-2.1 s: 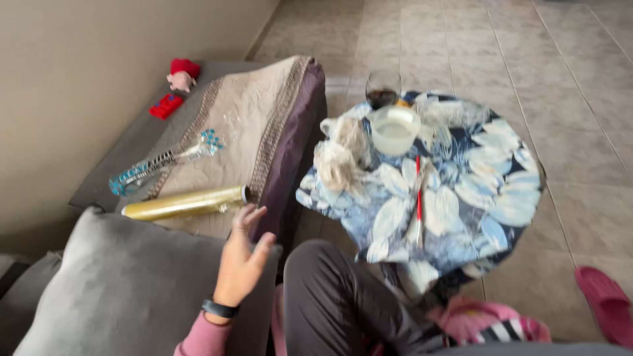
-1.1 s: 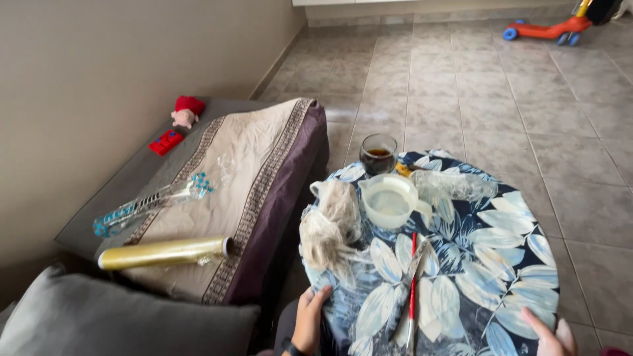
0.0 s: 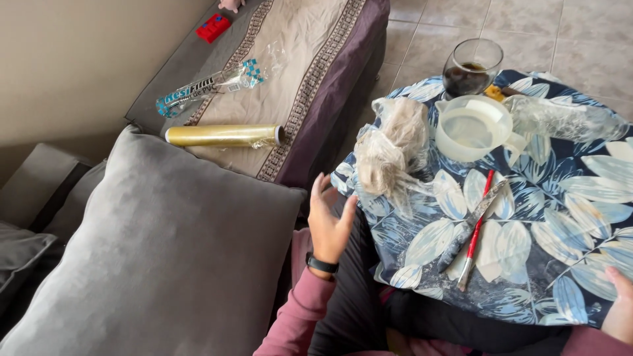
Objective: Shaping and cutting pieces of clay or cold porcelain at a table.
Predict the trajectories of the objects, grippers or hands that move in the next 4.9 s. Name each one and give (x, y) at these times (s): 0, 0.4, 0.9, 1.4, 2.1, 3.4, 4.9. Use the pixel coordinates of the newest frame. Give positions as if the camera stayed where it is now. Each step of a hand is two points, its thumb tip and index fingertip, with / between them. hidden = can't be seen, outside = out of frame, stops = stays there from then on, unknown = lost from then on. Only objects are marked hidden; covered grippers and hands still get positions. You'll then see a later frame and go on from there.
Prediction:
round table with blue floral cloth: (494, 198) (499, 185) stops
ball of beige clay: (377, 166) (371, 163) (364, 177) (358, 205) (353, 216) (391, 224) outside
clear plastic wrap: (384, 168) (376, 156) (371, 167) (373, 195) (365, 206) (364, 208) (435, 97)
left hand: (361, 200)/(329, 177) (393, 187)/(379, 163) (387, 214)/(374, 194) (386, 215)/(363, 178) (386, 226)/(358, 187) (327, 205)/(328, 202) (431, 95)/(429, 77)
right hand: (617, 271)/(608, 267) (575, 247)/(587, 227) (402, 177)/(405, 176) (370, 252)/(363, 245) (386, 217)/(381, 182) (388, 221)/(408, 168) outside

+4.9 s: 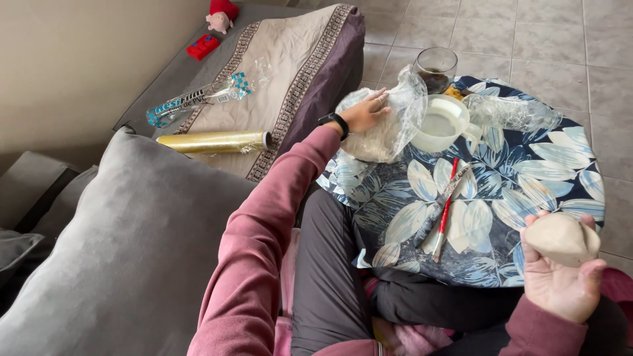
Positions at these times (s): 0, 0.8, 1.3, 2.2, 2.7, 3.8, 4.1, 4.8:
ball of beige clay: (561, 238) (563, 249) (582, 277) (497, 228) (502, 235) (500, 248) (545, 196) (477, 226)
clear plastic wrap: (394, 111) (377, 115) (385, 127) stops
red paintbrush: (446, 210) (446, 210) (453, 187) (428, 193) stops
clay-smeared knife: (440, 205) (440, 205) (459, 186) (426, 179) stops
left hand: (390, 109)/(389, 93) (376, 100)/(364, 82) (465, 242)/(456, 195) (407, 198)/(414, 169) (407, 199)/(412, 174) (403, 203)/(406, 179) (404, 205)/(409, 181) (401, 198)/(391, 163)
right hand: (596, 265)/(584, 217) outside/(585, 230) outside/(616, 248) (489, 218)/(488, 193) (475, 239)/(496, 210) (478, 251)/(487, 235) (509, 197)/(529, 172) (454, 233)/(461, 205)

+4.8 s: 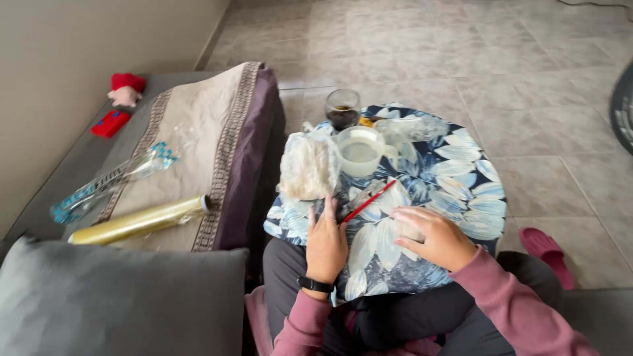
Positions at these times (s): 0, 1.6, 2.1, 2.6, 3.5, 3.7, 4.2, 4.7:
ball of beige clay: (410, 227) hidden (417, 235) (419, 250) (399, 211) (392, 205) (396, 204) (397, 228)
left hand: (343, 222)/(325, 193) outside outside/(277, 354) (440, 296)/(430, 246) (455, 244)/(461, 223) (451, 236)/(455, 219) (466, 242)/(477, 220) (458, 244)/(469, 215)

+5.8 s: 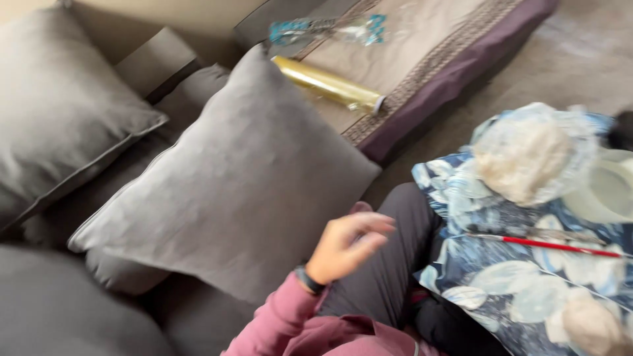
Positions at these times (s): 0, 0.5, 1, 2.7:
large gray cushion: (237, 188) (237, 188) (237, 188) (255, 161)
left hand: (381, 241)/(387, 227) (267, 287)/(261, 286) (255, 294)/(244, 292) (109, 231)/(94, 246)
right hand: (570, 309)/(582, 297) (364, 247)/(352, 236) (351, 256)/(342, 245) (310, 193)/(308, 178)

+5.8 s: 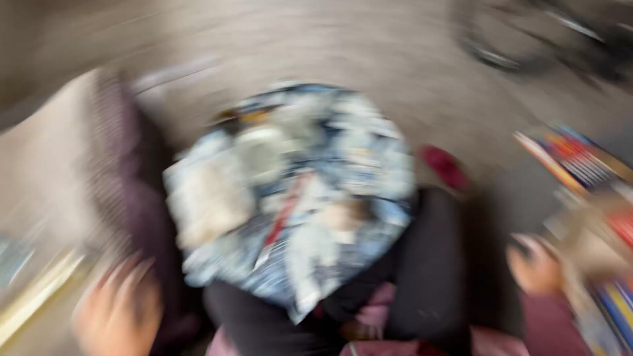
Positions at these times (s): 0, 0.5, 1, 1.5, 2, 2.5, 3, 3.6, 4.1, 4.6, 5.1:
black remote control: outside outside outside outside outside outside outside (588, 279) (450, 162) (451, 165) (388, 151)
right hand: (509, 250)/(515, 235) outside outside outside outside outside outside (621, 296)/(617, 297) (461, 176)/(461, 173) (458, 174)/(459, 170) (392, 161)/(399, 149)

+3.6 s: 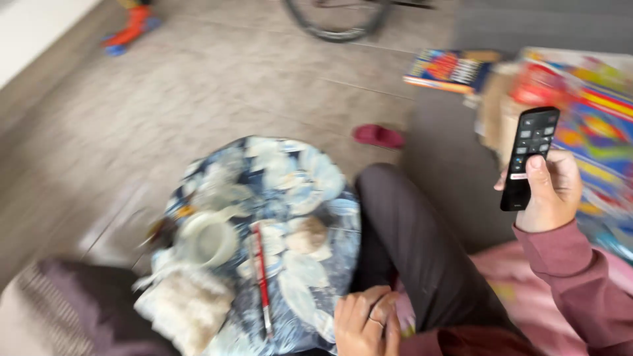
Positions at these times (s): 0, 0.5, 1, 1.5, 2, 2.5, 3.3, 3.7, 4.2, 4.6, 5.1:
ball of beige clay: (307, 235) (307, 235) (307, 235) (307, 235) (307, 235) (307, 235) (293, 234) (275, 232) (286, 248) (289, 250) (299, 243)
black remote control: (529, 158) (348, 156) (363, 145) (305, 161) (302, 152) (292, 144) (287, 162) stops
left hand: (398, 311)/(398, 294) (327, 323)/(322, 319) (310, 308)/(287, 299) (321, 257)/(283, 244) (312, 264)/(299, 254) (311, 260)/(294, 252) (314, 264)/(281, 261) (315, 265)/(282, 264) (293, 299)/(259, 312) (298, 282)/(264, 290) (300, 273)/(265, 277)
right hand: (537, 161)/(538, 163) (361, 140)/(364, 138) (366, 139)/(367, 135) (310, 160)/(313, 146) (310, 152)/(313, 139) (297, 144)/(300, 135) (312, 239)/(282, 226) (289, 232)/(260, 222) (302, 254)/(274, 237) (297, 263)/(264, 232) (313, 254)/(285, 230)

